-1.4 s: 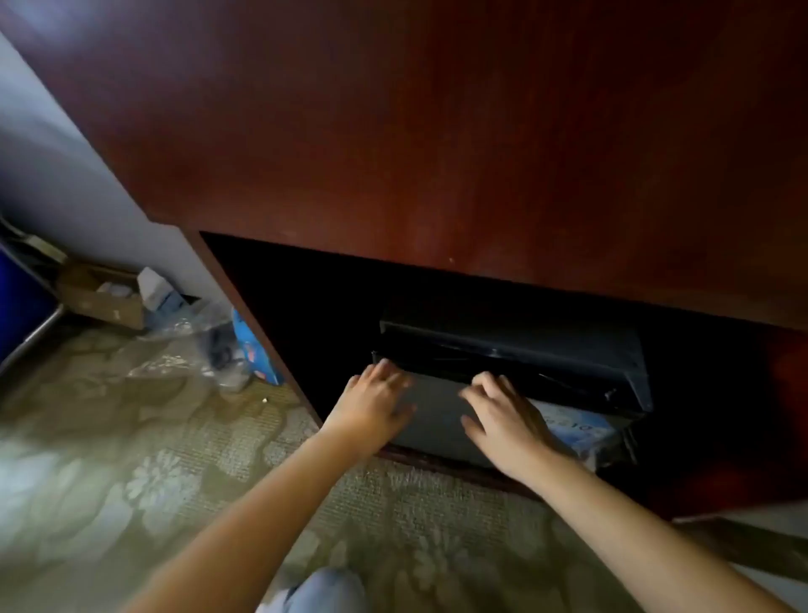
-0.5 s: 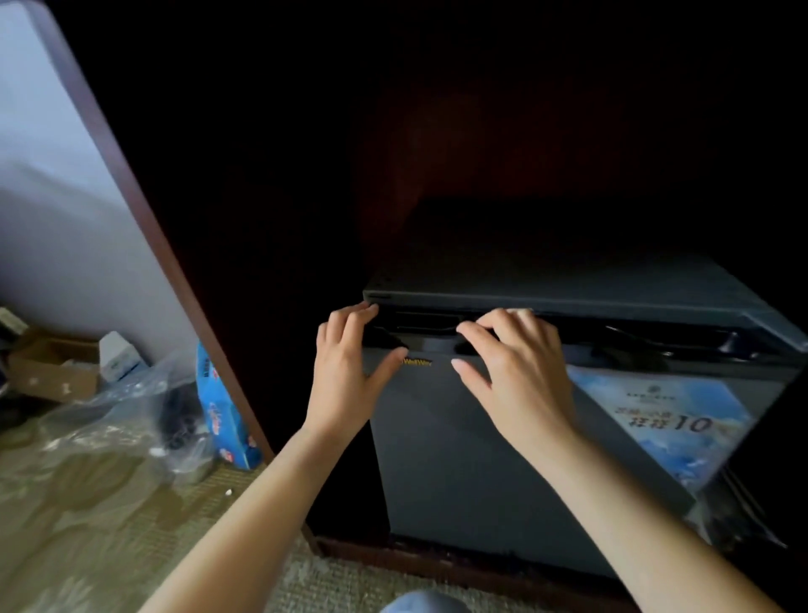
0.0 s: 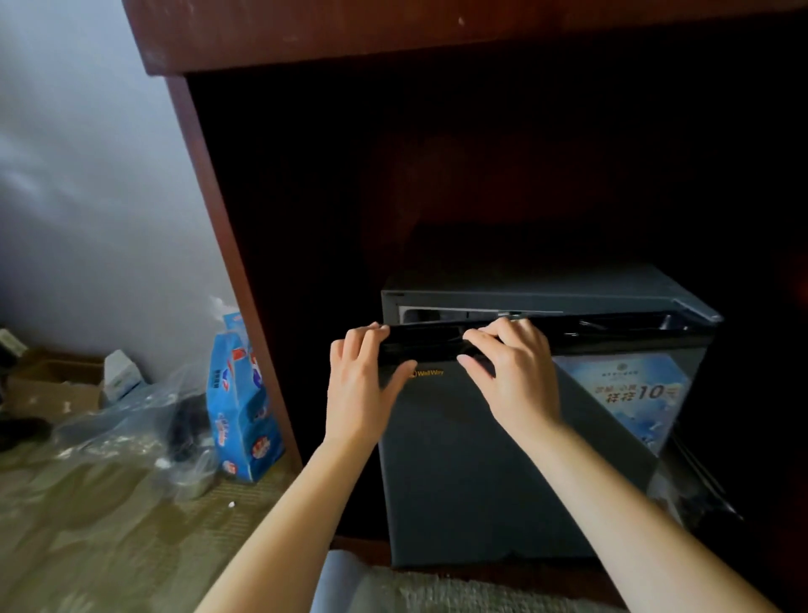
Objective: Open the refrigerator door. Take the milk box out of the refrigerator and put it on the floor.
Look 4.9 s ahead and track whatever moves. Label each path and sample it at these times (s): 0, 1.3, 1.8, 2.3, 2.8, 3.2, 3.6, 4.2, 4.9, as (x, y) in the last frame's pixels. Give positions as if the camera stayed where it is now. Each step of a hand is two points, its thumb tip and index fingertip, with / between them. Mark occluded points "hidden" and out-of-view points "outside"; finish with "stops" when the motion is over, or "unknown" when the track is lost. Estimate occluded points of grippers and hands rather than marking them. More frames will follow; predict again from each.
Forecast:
mini refrigerator door: (537, 442) outside outside (792, 529) (769, 492) (807, 504) (783, 490) stops
left hand: (410, 360)/(383, 330) outside outside outside outside outside (575, 440)/(556, 430) (466, 388)/(462, 356) (457, 342)/(447, 295)
right hand: (466, 358)/(472, 338) outside outside outside outside outside (628, 432)/(627, 417) (499, 384)/(487, 353) (484, 353)/(480, 306)

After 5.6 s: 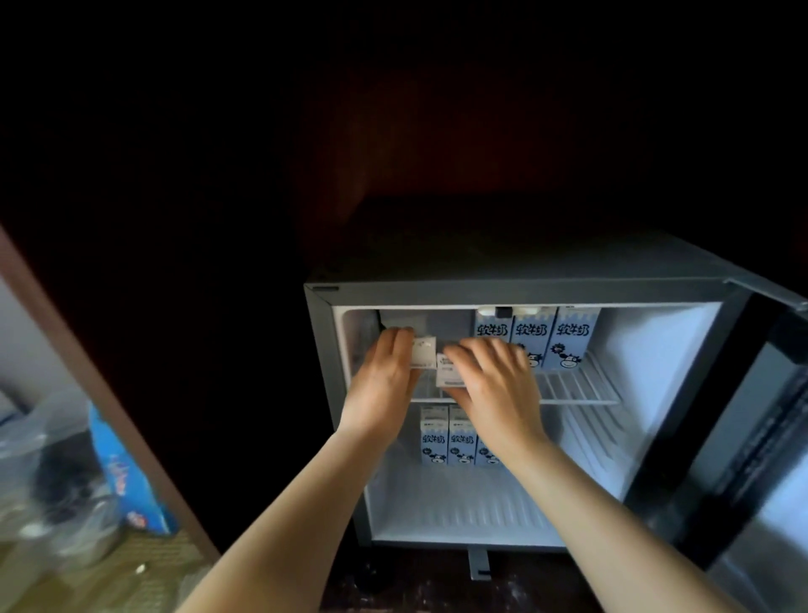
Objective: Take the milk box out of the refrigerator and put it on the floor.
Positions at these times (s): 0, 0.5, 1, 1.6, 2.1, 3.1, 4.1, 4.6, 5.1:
small blue milk carton: (418, 358) (445, 392) (630, 490) outside outside outside outside stops
small blue milk carton: (453, 370) (490, 397) (764, 522) hidden outside outside outside stops
left hand: (416, 369)/(411, 332) (444, 418)/(432, 374) (633, 511)/(619, 421) outside outside outside outside (539, 436)/(536, 423) (505, 377)/(490, 314)
right hand: (456, 394)/(454, 351) (474, 423)/(486, 374) (713, 555)/(715, 453) outside outside outside outside (615, 420)/(595, 421) (540, 381)/(534, 320)

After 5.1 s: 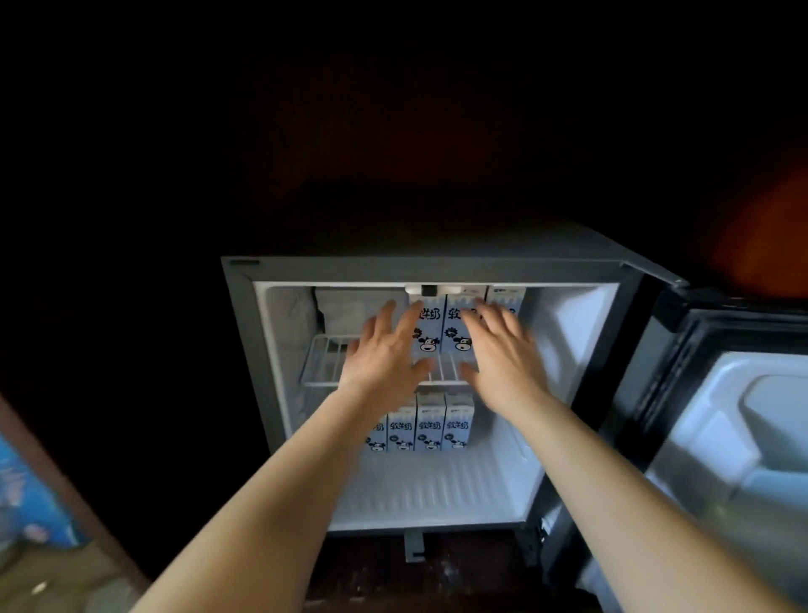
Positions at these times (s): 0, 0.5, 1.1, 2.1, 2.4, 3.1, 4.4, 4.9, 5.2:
small blue milk carton: (427, 324) (427, 323) (433, 332) (584, 453) outside outside outside outside outside
small blue milk carton: (462, 322) (458, 323) (470, 343) (658, 458) outside outside outside outside outside
left hand: (432, 356)/(420, 295) (433, 336)/(413, 280) (437, 342)/(422, 307) (607, 455)/(588, 373) outside outside outside outside outside
right hand: (467, 361)/(462, 302) (458, 346)/(466, 287) (461, 367)/(467, 329) (621, 485)/(640, 414) outside outside outside outside outside

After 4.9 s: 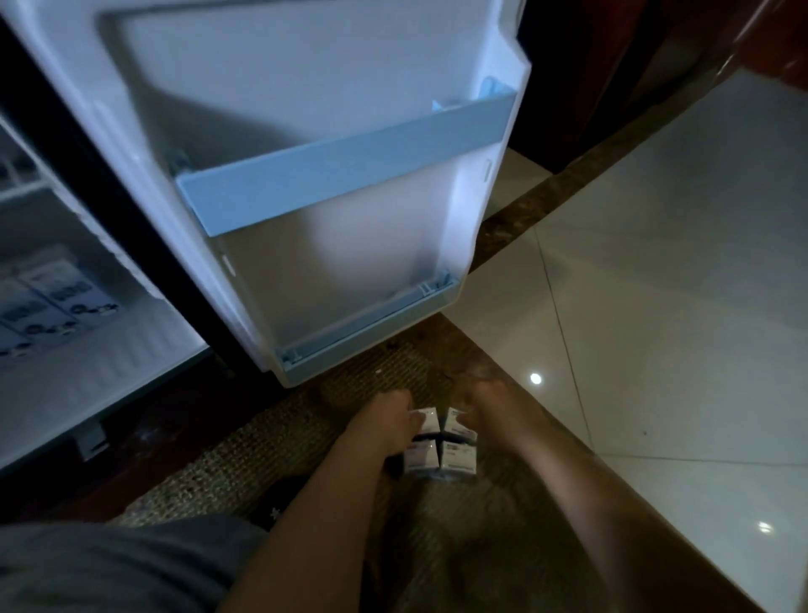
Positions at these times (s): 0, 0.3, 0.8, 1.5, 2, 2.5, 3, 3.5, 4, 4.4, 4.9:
small blue milk carton: outside outside outside outside outside outside outside outside (198, 220) (480, 393) (442, 480)
left hand: (423, 410)/(416, 413) (402, 373)/(389, 375) (50, 277)/(76, 270) outside outside outside outside outside (187, 282)/(165, 177) (456, 418)/(446, 378) (442, 470)/(438, 456)
right hand: (457, 410)/(455, 402) (433, 382)/(432, 373) (173, 318)/(165, 270) outside outside outside outside outside (152, 238)/(156, 21) (495, 395)/(501, 352) (436, 474)/(442, 438)

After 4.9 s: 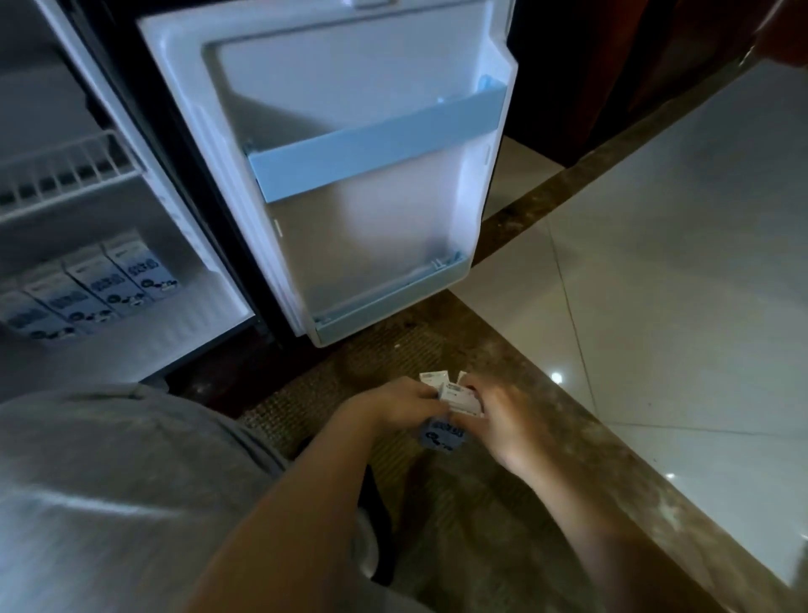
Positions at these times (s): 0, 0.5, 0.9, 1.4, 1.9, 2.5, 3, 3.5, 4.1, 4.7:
small blue milk carton: (451, 416) (443, 449) stops
small blue milk carton: (32, 316) (32, 316) (32, 316) (32, 316) (32, 316) (32, 316) (32, 316) (32, 316) (40, 316) (57, 356)
small blue milk carton: (69, 297) (69, 297) (69, 297) (69, 297) (69, 297) (69, 297) (69, 297) (69, 297) (70, 301) (82, 335)
left hand: (450, 404)/(448, 399) (434, 442)/(438, 442) (443, 448)/(444, 446) (425, 403)/(420, 403) (293, 310)/(282, 309) outside outside (17, 328)/outside (3, 301)/(8, 283) (13, 344)/(16, 326)
right hand: (446, 410)/(451, 382) (435, 449)/(437, 424) (438, 451)/(445, 439) (451, 410)/(443, 390) (341, 305)/(335, 276) outside (1, 296)/outside (61, 302)/(13, 259) (62, 289)/(25, 266) (48, 326)/(44, 308)

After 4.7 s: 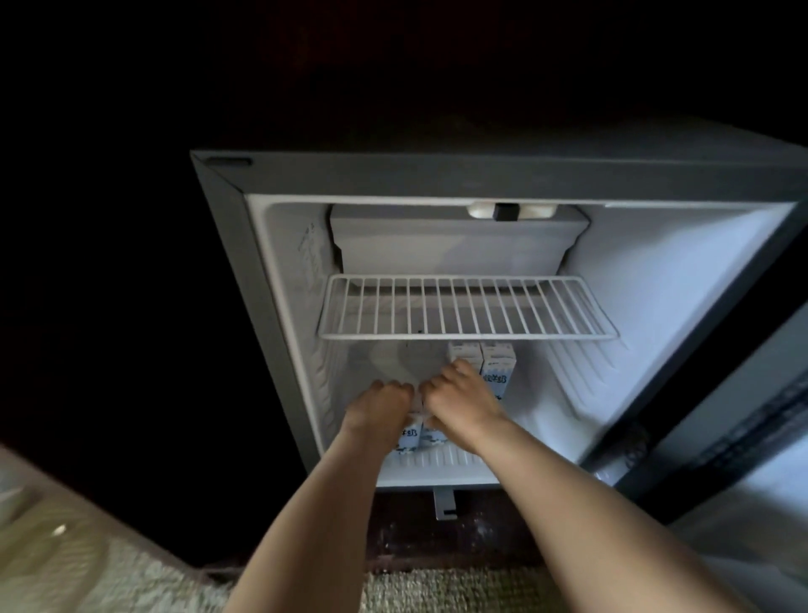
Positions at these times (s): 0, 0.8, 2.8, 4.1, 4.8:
small blue milk carton: (407, 427) (560, 480) outside outside hidden
small blue milk carton: (433, 421) (634, 470) outside hidden hidden
left hand: (401, 410)/(404, 392) (598, 439)/(580, 383) outside outside (764, 517)/(683, 472)
right hand: (430, 409)/(430, 389) (589, 440)/(575, 373) outside outside outside/(786, 476)

